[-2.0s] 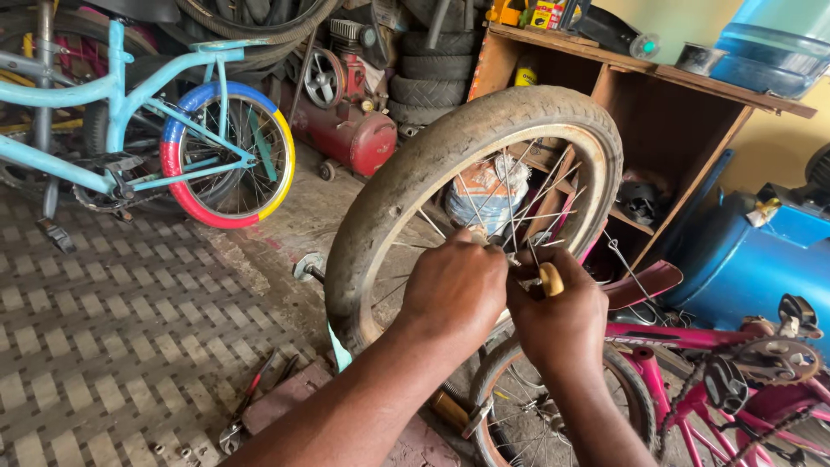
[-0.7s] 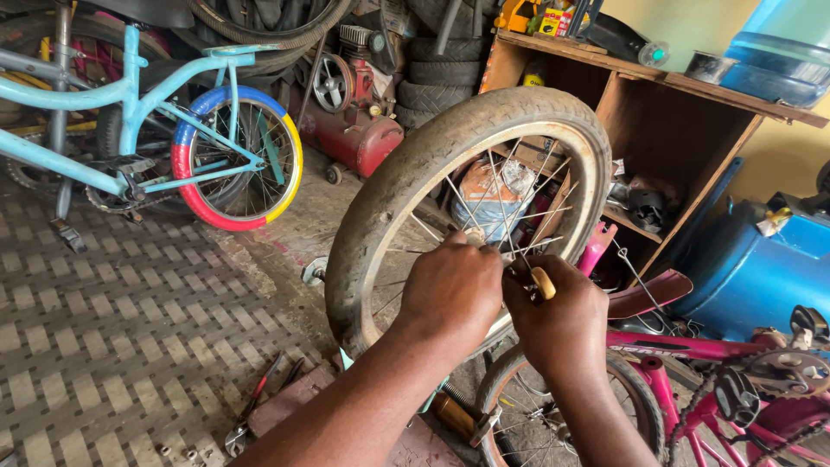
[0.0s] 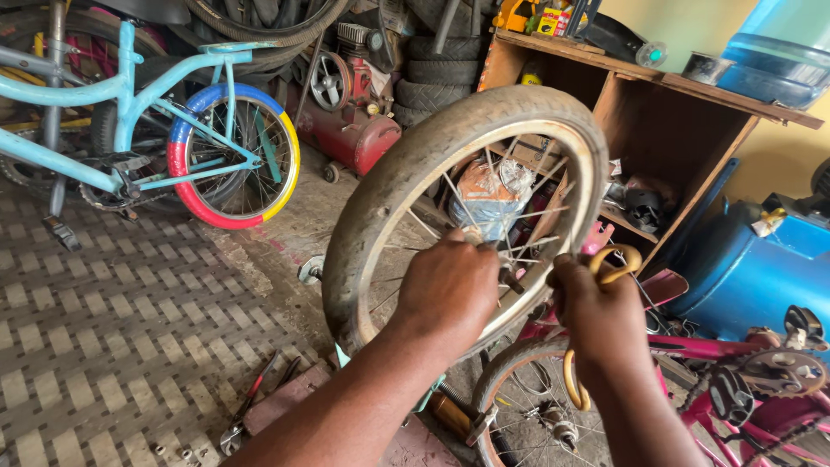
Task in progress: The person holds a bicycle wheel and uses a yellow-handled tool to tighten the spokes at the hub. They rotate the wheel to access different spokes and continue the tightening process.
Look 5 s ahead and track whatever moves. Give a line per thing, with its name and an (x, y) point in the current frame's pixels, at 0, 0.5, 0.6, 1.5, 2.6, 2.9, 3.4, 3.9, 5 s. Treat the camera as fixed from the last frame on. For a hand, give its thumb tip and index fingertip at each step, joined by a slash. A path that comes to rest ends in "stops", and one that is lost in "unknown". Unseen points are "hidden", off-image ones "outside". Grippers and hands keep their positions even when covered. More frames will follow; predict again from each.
bicycle wheel with worn tyre: (464, 231) (452, 224) (451, 226) (440, 224) (459, 225) (470, 227) (470, 224) (486, 229) (476, 225)
yellow-handled tool: (590, 311) (575, 331) (559, 326) (592, 326) (704, 338) (606, 303) (549, 290) (560, 286) (551, 282)
left hand: (482, 269)/(476, 279) (494, 275)/(502, 236) (524, 306)/(518, 244) (509, 279)/(506, 267) (510, 299)/(483, 240) (505, 310)/(473, 228) (500, 312)/(471, 241) (507, 320)/(488, 242) (503, 327)/(469, 248)
right hand: (563, 264)/(552, 281) (584, 273)/(556, 268) (569, 267)/(540, 265) (554, 272)/(551, 263) (682, 331)/(688, 315) (546, 298)/(548, 293) (508, 283)/(511, 279) (522, 297)/(521, 288) (508, 289)/(509, 283)

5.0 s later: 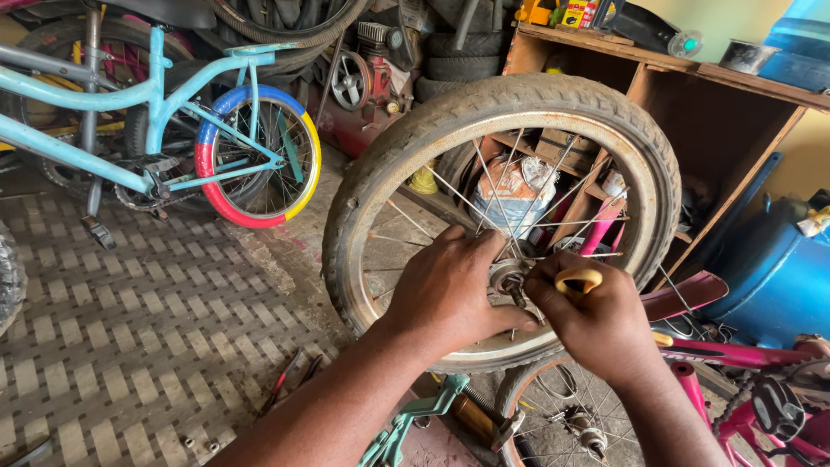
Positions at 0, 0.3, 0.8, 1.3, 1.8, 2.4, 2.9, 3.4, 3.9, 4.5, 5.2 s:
bicycle wheel with worn tyre: (501, 224) (486, 223) (480, 224) (485, 225) (475, 224) (478, 225) (481, 227) (535, 234) (526, 267) (476, 230) (516, 246)
yellow-handled tool: (580, 284) (576, 292) (588, 285) (588, 290) (571, 289) (577, 304) (563, 321) (772, 378) (607, 279) (622, 281) (643, 284)
left hand: (529, 330)/(493, 248) (529, 315)/(485, 238) (534, 319)/(479, 241) (534, 316)/(485, 255) (519, 314)/(477, 259) (531, 317)/(485, 242) (536, 324)/(483, 258) (485, 279)/(484, 230) (483, 245)/(494, 234) (618, 245)/(609, 222) (560, 329)/(510, 260)
right hand: (534, 290)/(534, 285) (534, 293)/(535, 286) (543, 289)/(544, 280) (534, 288)/(532, 288) (524, 290)/(518, 279) (527, 299)/(517, 289) (519, 327)/(516, 309) (773, 297)/(781, 285) (565, 282)/(557, 279) (556, 290)/(571, 286) (593, 297)/(598, 302)

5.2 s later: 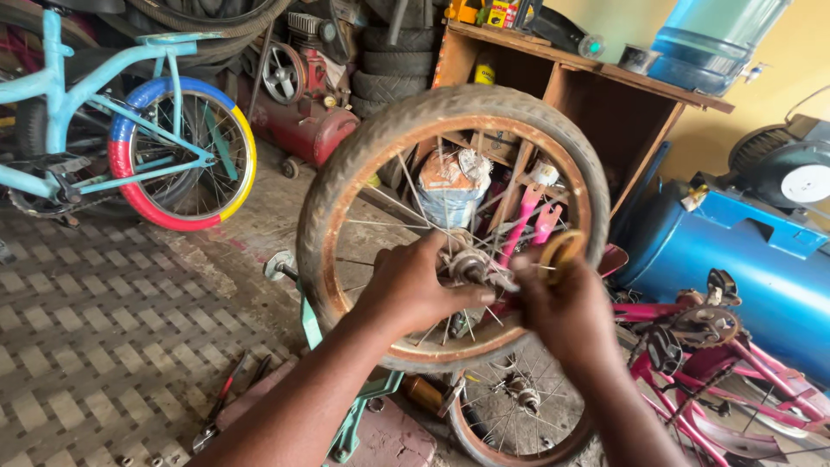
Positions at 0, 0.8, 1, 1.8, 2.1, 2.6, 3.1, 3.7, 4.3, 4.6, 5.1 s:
bicycle wheel with worn tyre: (453, 231) (471, 225) (467, 222) (463, 222) (452, 218) (448, 216) (447, 216) (456, 219) stops
yellow-handled tool: (560, 257) (548, 277) (536, 272) (533, 265) (519, 262) (517, 256) stops
left hand: (494, 302)/(448, 245) (475, 329)/(444, 260) (475, 326)/(444, 251) (470, 321)/(447, 249) (461, 314)/(438, 249) (459, 310)/(436, 247) (462, 309)/(434, 245) (466, 319)/(446, 253) (470, 323)/(449, 251) (465, 315)/(448, 253) (465, 317)/(445, 256)
right hand: (520, 272)/(525, 276) (502, 287)/(526, 274) (494, 284)/(517, 273) (493, 279)/(519, 259) (480, 282)/(515, 260) (479, 287)/(504, 251) (483, 279)/(510, 258) (479, 291)/(497, 261) (481, 291)/(493, 266) (480, 285)/(506, 263) (480, 283)/(509, 262)

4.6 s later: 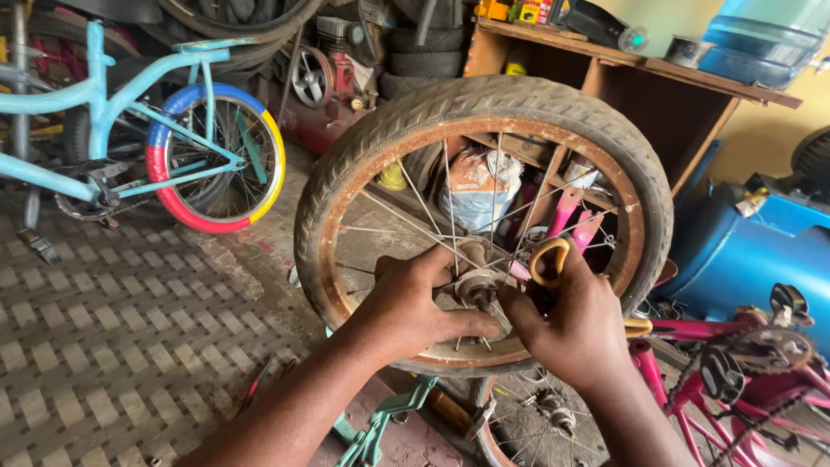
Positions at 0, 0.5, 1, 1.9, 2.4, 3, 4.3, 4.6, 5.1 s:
bicycle wheel with worn tyre: (484, 228) (485, 228) (491, 229) (496, 230) (492, 229) (491, 226) (506, 229) stops
yellow-handled tool: (550, 267) (555, 266) (553, 264) (551, 270) (557, 275) (548, 267) (567, 272) (557, 276) (559, 280)
right hand: (512, 298)/(541, 274) (512, 296)/(544, 274) (510, 294)/(542, 269) (507, 296)/(540, 268) (514, 307)/(537, 281) (514, 301)/(538, 279) (522, 297)/(544, 286) (516, 302)/(539, 284) (512, 304)/(536, 294)

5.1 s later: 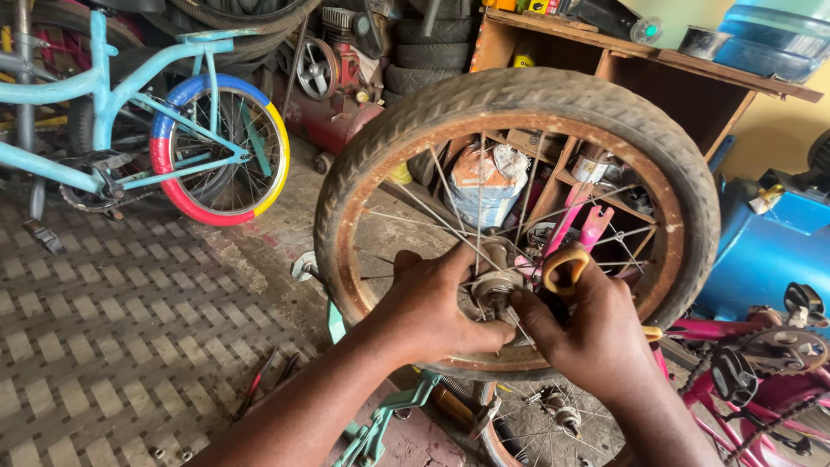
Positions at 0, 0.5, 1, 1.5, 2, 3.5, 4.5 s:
bicycle wheel with worn tyre: (516, 227) (517, 227) (516, 227) (518, 229) (516, 228) (539, 238) (537, 239)
yellow-handled tool: (567, 276) (582, 271) (580, 273) (578, 276) (578, 275) (582, 284) (574, 286)
left hand: (505, 340)/(482, 264) (518, 346)/(491, 262) (511, 340)/(479, 259) (519, 347)/(489, 262) (521, 342)/(491, 263) (547, 359)/(516, 271) (551, 357)/(513, 270)
right hand: (519, 301)/(543, 291) (533, 298)/(557, 287) (531, 298)/(553, 286) (534, 304)/(555, 288) (532, 302)/(554, 290) (544, 312)/(565, 292) (548, 322)/(567, 300)

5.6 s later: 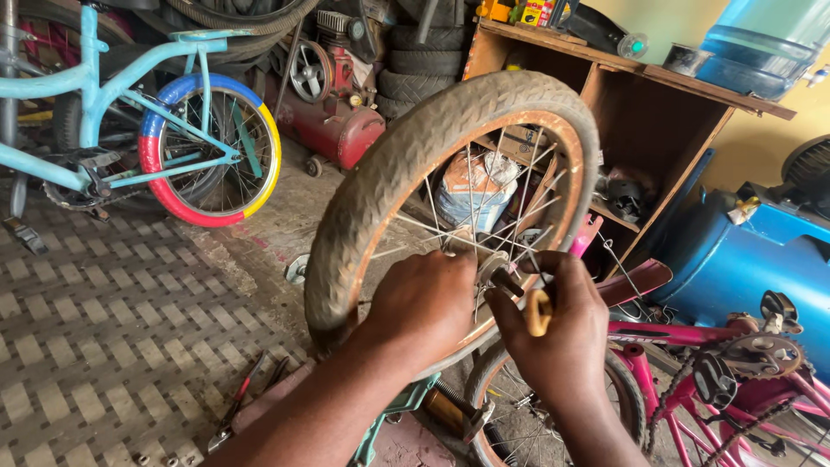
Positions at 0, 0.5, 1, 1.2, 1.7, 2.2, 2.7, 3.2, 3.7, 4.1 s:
yellow-handled tool: (538, 314) (521, 308) (528, 295) (514, 292) (569, 287) (494, 309) (499, 299) (508, 292) (556, 281) (529, 286)
left hand: (455, 286)/(457, 282) (453, 281)/(454, 288) (457, 277)/(453, 283) (455, 281)/(453, 291) (455, 272)/(452, 282) (479, 297)/(455, 288) (462, 284)/(456, 281) (473, 280)/(469, 281) (467, 279)/(468, 283) (463, 282)/(465, 284)
right hand: (493, 296)/(537, 266) (498, 271)/(522, 256) (491, 275)/(519, 251) (494, 266)/(518, 248) (521, 266)/(545, 254) (496, 272)/(511, 259) (506, 282)/(510, 250) (519, 283)/(521, 270) (515, 269)/(524, 258) (506, 286)/(521, 273)

